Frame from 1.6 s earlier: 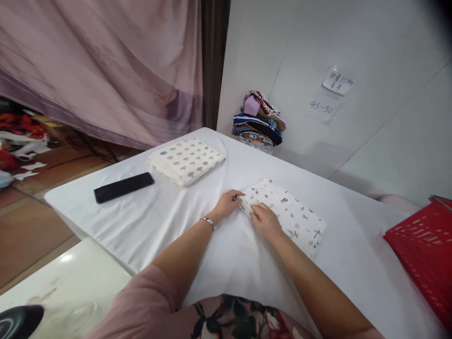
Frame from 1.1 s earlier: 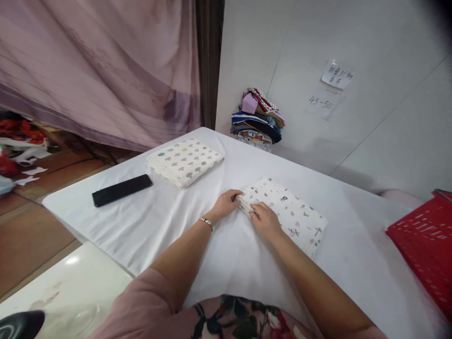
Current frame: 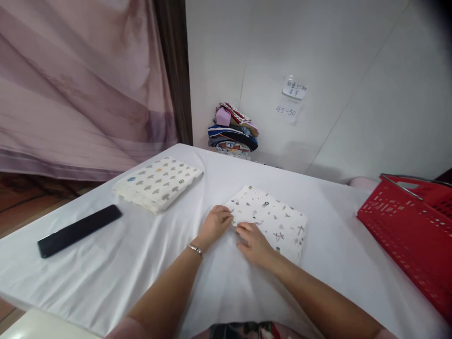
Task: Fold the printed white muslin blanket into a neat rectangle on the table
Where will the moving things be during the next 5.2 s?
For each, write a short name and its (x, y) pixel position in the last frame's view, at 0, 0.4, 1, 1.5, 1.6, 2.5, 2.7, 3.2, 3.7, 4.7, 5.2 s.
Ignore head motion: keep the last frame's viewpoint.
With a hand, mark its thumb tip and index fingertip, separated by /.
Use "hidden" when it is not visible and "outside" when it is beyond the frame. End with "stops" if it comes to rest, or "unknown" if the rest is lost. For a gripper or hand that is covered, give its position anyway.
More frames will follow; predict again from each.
white muslin blanket with small prints: (268, 222) (267, 217) (264, 222) (263, 221) (263, 221) (264, 222) (265, 222) (276, 222) (276, 219) (279, 222) (278, 223)
left hand: (232, 217)/(234, 222) (233, 213)/(233, 219) (233, 214)/(232, 213) (233, 214)/(232, 214) (233, 214)/(232, 214) (232, 213)/(232, 214) (230, 210)/(229, 210) (241, 227)/(238, 232) (238, 228)/(237, 233) (250, 221)/(244, 219) (248, 224)/(241, 218)
right hand: (243, 240)/(234, 230) (264, 260)/(259, 237) (310, 222)/(308, 224) (303, 217)/(307, 222) (305, 217)/(308, 222) (304, 214)/(304, 214) (301, 216)/(301, 211) (302, 203)/(302, 194) (270, 225)/(266, 214) (310, 255)/(295, 239) (316, 252)/(299, 233)

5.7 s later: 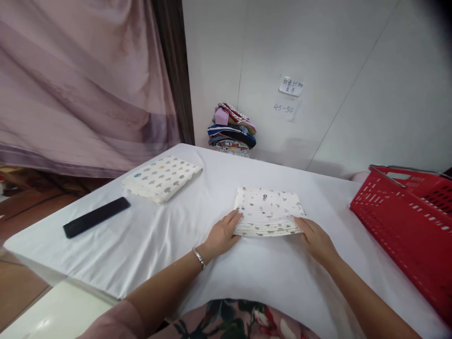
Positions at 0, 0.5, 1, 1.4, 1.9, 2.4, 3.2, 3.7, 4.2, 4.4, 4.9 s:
white muslin blanket with small prints: (268, 212) (268, 213) (268, 214) (277, 211) (280, 239) (275, 241) (263, 226) (266, 218) (270, 217) (272, 215) (276, 220)
left hand: (236, 237)/(242, 215) (234, 231)/(244, 221) (233, 227)/(252, 223) (240, 217)/(254, 203) (244, 198)/(243, 197) (245, 202)/(241, 205) (237, 200)/(231, 203) (239, 219)/(234, 226) (247, 219)/(242, 222) (252, 223)/(247, 224) (259, 232)/(253, 231)
right hand: (306, 233)/(293, 219) (304, 237)/(288, 225) (302, 238)/(287, 225) (322, 224)/(305, 209) (308, 204)/(304, 194) (291, 207)/(292, 201) (298, 209)/(305, 204) (290, 194)/(296, 182) unknown

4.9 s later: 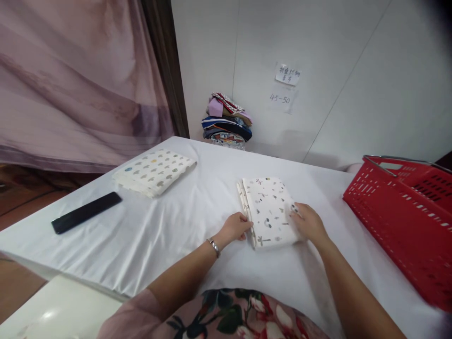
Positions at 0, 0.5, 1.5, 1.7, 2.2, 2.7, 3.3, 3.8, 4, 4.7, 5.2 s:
left hand: (252, 223)/(247, 223) (245, 195)/(244, 197) (242, 183)/(240, 186) (241, 183)/(237, 184) (243, 181)/(240, 182) (241, 183)/(238, 184) (243, 194)/(238, 189) (243, 207)/(241, 208) (243, 211)/(243, 212) (244, 212)/(246, 211) (245, 213)/(246, 208)
right hand: (292, 212)/(292, 204) (251, 212)/(254, 212) (255, 213)/(252, 215) (248, 219)/(249, 215) (255, 223)/(249, 217) (253, 224)/(245, 222) (250, 220)/(245, 218) (248, 222)/(245, 210) (252, 211)/(246, 205) (251, 203)/(248, 199) (250, 203)/(249, 204)

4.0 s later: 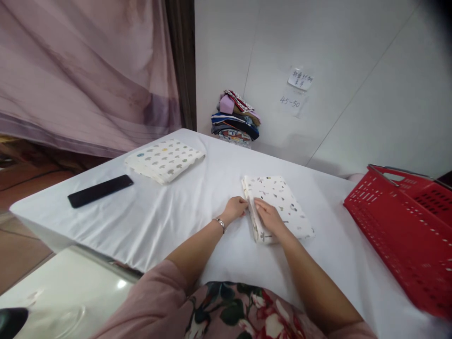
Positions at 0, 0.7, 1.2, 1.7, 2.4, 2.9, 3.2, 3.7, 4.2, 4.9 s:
left hand: (248, 206)/(247, 206) (249, 207)/(251, 206) (249, 208)/(251, 203) (249, 207)/(252, 206) (247, 205)/(249, 204) (250, 207)/(252, 208) (253, 211)/(256, 210) (247, 204)/(248, 203) (251, 207)/(253, 204) (248, 206)/(249, 203)
right hand: (257, 206)/(252, 200) (256, 199)/(253, 195) (255, 198)/(254, 199) (251, 198)/(252, 200) (255, 198)/(255, 200) (254, 199)/(254, 199) (250, 198)/(254, 200) (255, 198)/(255, 199) (250, 197)/(255, 199) (255, 196)/(256, 198)

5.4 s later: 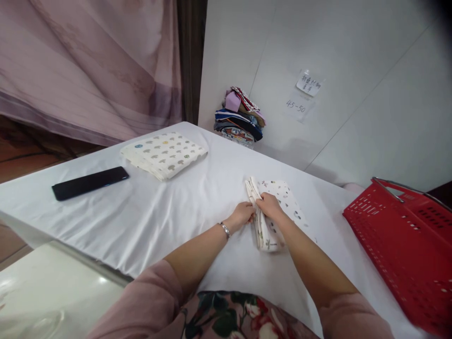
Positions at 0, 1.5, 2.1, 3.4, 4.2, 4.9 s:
left hand: (255, 212)/(257, 209) (256, 206)/(255, 208) (250, 206)/(251, 206) (256, 200)/(249, 202) (254, 201)/(247, 194) (253, 201)/(247, 193)
right hand: (259, 200)/(259, 202) (260, 199)/(261, 201) (255, 201)/(256, 201) (246, 232)/(245, 212) (250, 184)/(250, 186) (246, 184)/(248, 184)

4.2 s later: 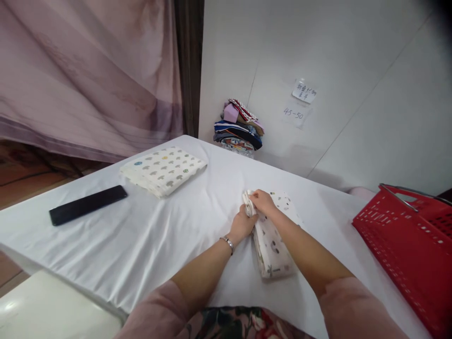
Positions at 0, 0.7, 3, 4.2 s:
white muslin blanket with small prints: (273, 234) (272, 233) (285, 233) (281, 226)
left hand: (256, 215)/(248, 207) (255, 215)/(248, 206) (255, 214)/(245, 201) (248, 221)/(252, 209)
right hand: (251, 197)/(252, 199) (247, 197)/(249, 196) (265, 278)/(255, 247) (297, 261)/(290, 241)

